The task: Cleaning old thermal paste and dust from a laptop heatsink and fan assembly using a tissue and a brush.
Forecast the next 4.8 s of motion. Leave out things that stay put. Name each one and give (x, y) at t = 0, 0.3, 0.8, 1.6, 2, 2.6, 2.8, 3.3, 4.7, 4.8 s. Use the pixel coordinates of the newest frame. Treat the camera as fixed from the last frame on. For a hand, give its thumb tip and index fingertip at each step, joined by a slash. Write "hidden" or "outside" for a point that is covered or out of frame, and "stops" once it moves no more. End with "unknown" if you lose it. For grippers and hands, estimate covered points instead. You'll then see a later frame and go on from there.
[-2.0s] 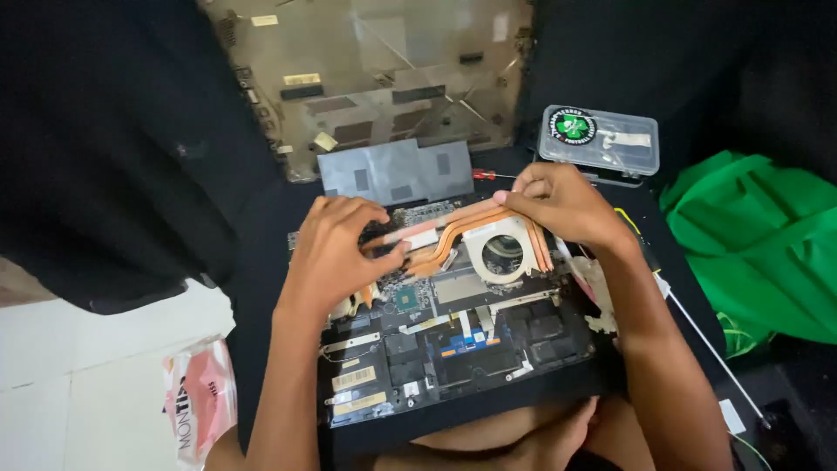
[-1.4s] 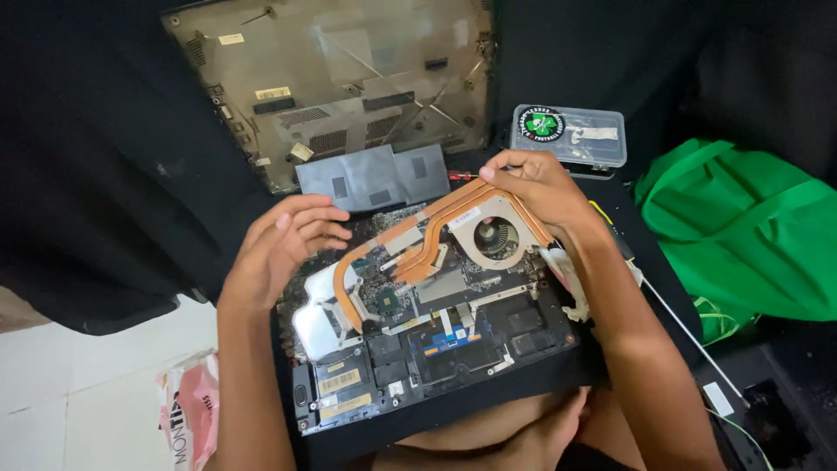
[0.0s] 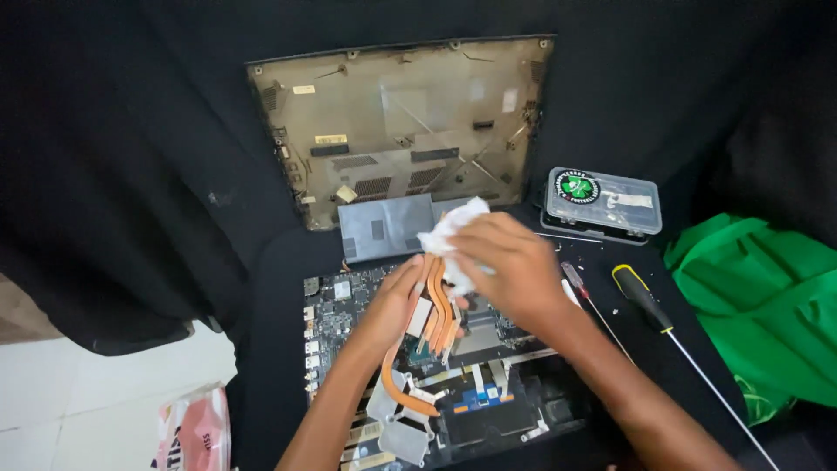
copper heatsink assembly: (432, 307) (428, 301) (426, 310) (424, 312) (421, 303) (415, 297) (416, 296) (412, 284) stops
crumpled white tissue: (454, 238) (454, 233) (432, 276) (448, 275) (457, 264) (489, 243) (485, 240) (415, 315) (435, 308) (437, 314)
left hand: (424, 266)/(439, 255) (417, 273)/(429, 258) (419, 269)/(428, 255) (417, 268)/(433, 260) (416, 266)/(434, 249) (408, 254)/(439, 258) (406, 253)/(439, 255) (396, 257)/(402, 241) (382, 250)/(390, 234) (387, 247)/(396, 230)
right hand: (455, 255)/(446, 248) (452, 248)/(442, 241) (429, 288)/(420, 287) (453, 286)/(444, 285) (462, 263)/(458, 264) (483, 238)/(474, 230) (481, 234)/(474, 230) (423, 319)/(410, 323) (433, 311)/(419, 307) (436, 318)/(420, 312)

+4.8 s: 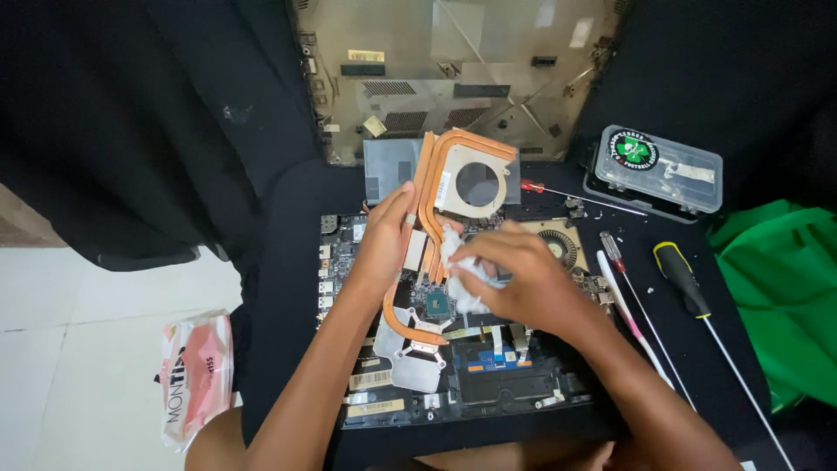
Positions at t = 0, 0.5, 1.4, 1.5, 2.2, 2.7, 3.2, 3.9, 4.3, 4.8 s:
copper heatsink assembly: (432, 238) (429, 230) (443, 238) (449, 240) (441, 239) (443, 239) (459, 241) (434, 221) (434, 224) (443, 224)
crumpled white tissue: (466, 271) (472, 267) (491, 247) (498, 236) (523, 243) (561, 162) (549, 159) (519, 215) (468, 255) (455, 274)
left hand: (416, 191)/(426, 174) (399, 186)/(416, 177) (416, 200)/(443, 203) (420, 200)/(446, 202) (411, 193)/(441, 205) (420, 185)/(456, 191) (444, 188)/(470, 188) (407, 172)/(418, 166) (404, 191)/(428, 197) (419, 187)/(435, 199)
right hand: (462, 275)/(448, 266) (470, 257)/(469, 239) (490, 225)/(478, 204) (497, 221)/(489, 213) (511, 214)/(499, 208) (594, 157)/(594, 150) (550, 166)/(559, 143) (530, 209)/(515, 196) (472, 253)/(452, 215) (453, 286)/(435, 270)

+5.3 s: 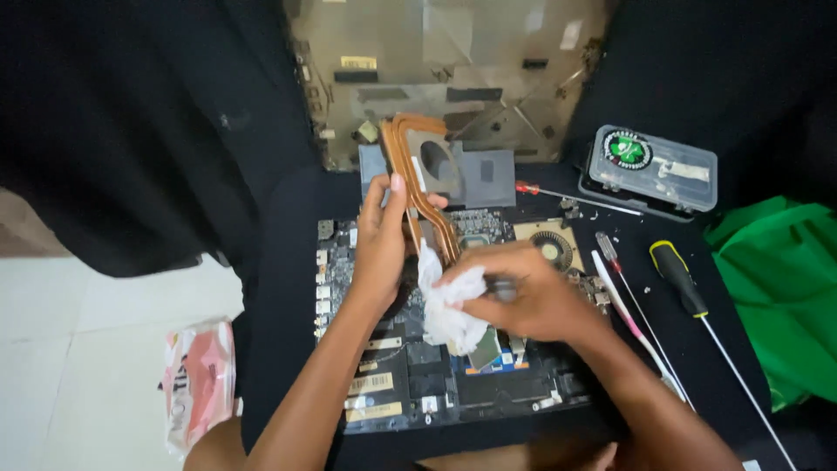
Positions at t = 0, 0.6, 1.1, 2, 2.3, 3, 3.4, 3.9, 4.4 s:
copper heatsink assembly: (429, 220) (388, 215) (389, 216) (432, 240) (430, 234) (446, 257) stops
crumpled white tissue: (451, 305) (466, 332) (459, 337) (466, 278) (475, 272) (495, 180) (471, 186) (492, 198) (560, 176)
left hand: (394, 176)/(416, 185) (329, 176)/(358, 162) (328, 175)/(357, 159) (404, 190)/(439, 181) (400, 186)/(427, 174) (442, 202)/(465, 204) (437, 205)/(458, 206) (450, 204)/(472, 212) (446, 199)/(471, 200)
right hand: (452, 299)/(432, 287) (467, 341)/(435, 318) (469, 332)/(441, 329) (445, 266)/(444, 281) (459, 262)/(457, 278) (503, 212)/(496, 191) (484, 226)/(470, 205) (506, 210)/(499, 199) (572, 172)/(563, 165)

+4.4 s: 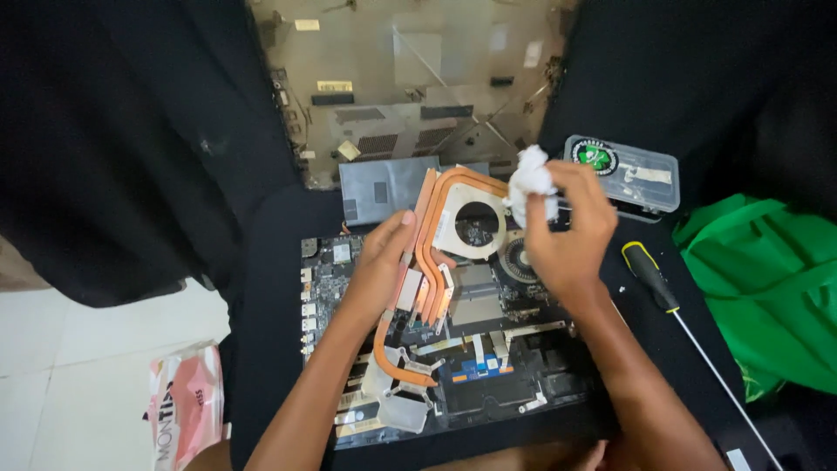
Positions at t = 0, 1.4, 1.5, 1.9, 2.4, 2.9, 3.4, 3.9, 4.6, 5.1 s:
copper heatsink assembly: (425, 268) (431, 277) (434, 284) (432, 285) (423, 271) (414, 260) (407, 254) (403, 251) (399, 249) (406, 250)
crumpled white tissue: (530, 186) (460, 217) (459, 224) (459, 229) (465, 232) (443, 264) (431, 270) (463, 273) (449, 288) (454, 291)
left hand: (423, 212)/(448, 212) (426, 220)/(446, 222) (432, 228)/(451, 222) (435, 231)/(450, 222) (418, 213)/(440, 215) (395, 202)/(415, 203) (389, 201)/(410, 199) (372, 198)/(396, 199) (358, 204)/(388, 207) (362, 196)/(395, 201)
right hand: (540, 181)/(531, 175) (484, 218)/(465, 206) (468, 232)/(453, 219) (468, 235)/(454, 229) (470, 237)/(461, 223) (437, 259)/(420, 251) (432, 281)/(413, 271) (461, 264)/(450, 268) (432, 291)/(416, 282) (431, 293)/(431, 270)

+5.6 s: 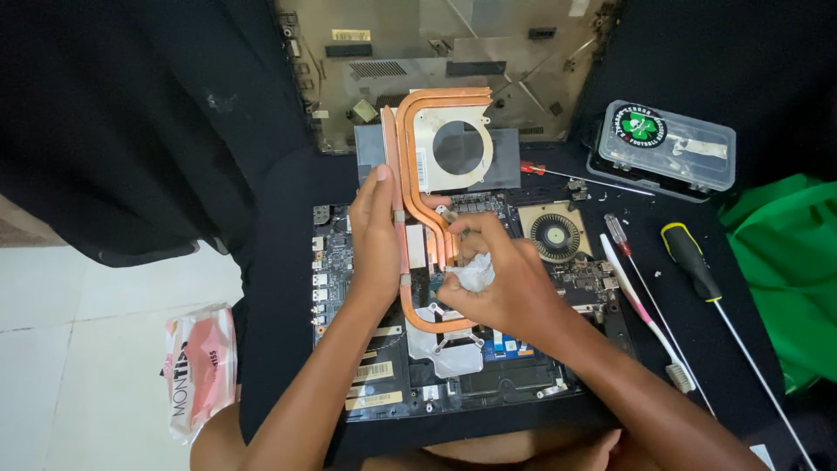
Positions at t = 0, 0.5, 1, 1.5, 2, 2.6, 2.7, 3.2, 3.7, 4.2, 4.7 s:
copper heatsink assembly: (426, 222) (426, 224) (408, 214) (406, 211) (414, 216) (396, 208) stops
crumpled white tissue: (473, 272) (475, 274) (488, 256) (468, 257) (468, 267) (475, 278) (477, 283) (483, 270) (490, 262) (493, 280) (505, 218)
left hand: (383, 167)/(420, 177) (382, 170)/(420, 185) (361, 159)/(396, 167) (365, 156)/(397, 161) (369, 164)/(406, 164) (340, 158)/(362, 138) (343, 160)/(366, 141) (349, 160)/(380, 155) (340, 162)/(373, 157) (339, 157)/(370, 148) (338, 154)/(373, 151)
right hand: (455, 273)/(452, 234) (457, 275)/(450, 239) (473, 257)/(475, 244) (464, 262)/(441, 247) (452, 264)/(446, 223) (470, 268)/(447, 268) (466, 274)/(444, 268) (468, 263)/(456, 251) (482, 244)/(465, 242) (479, 265)/(492, 300) (481, 199)/(479, 217)

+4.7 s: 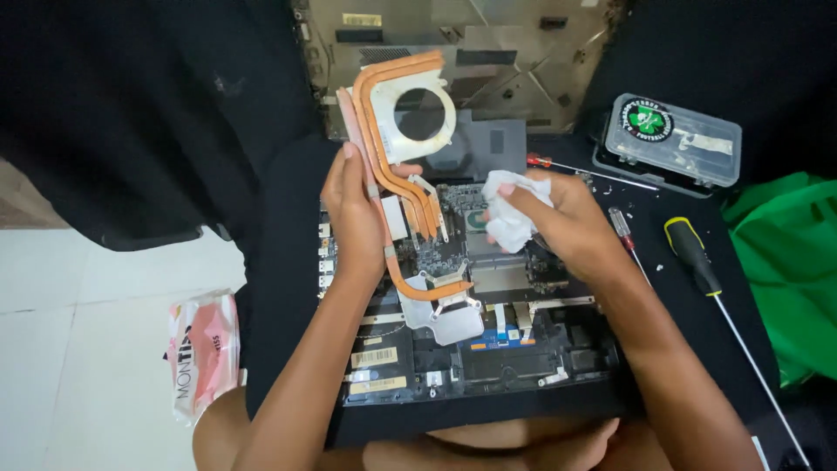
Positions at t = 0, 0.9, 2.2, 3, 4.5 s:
copper heatsink assembly: (404, 196) (442, 230) (440, 225) stops
crumpled white tissue: (511, 209) (526, 199) (514, 197) (516, 202) (512, 205)
left hand: (348, 140)/(382, 139) (435, 169)/(461, 163) (418, 164)/(447, 176) (410, 165)/(432, 168) (405, 164)/(436, 174)
right hand: (489, 190)/(486, 208) (507, 175)/(509, 231) (512, 182)/(506, 164) (507, 181)/(498, 164) (512, 196)/(499, 187)

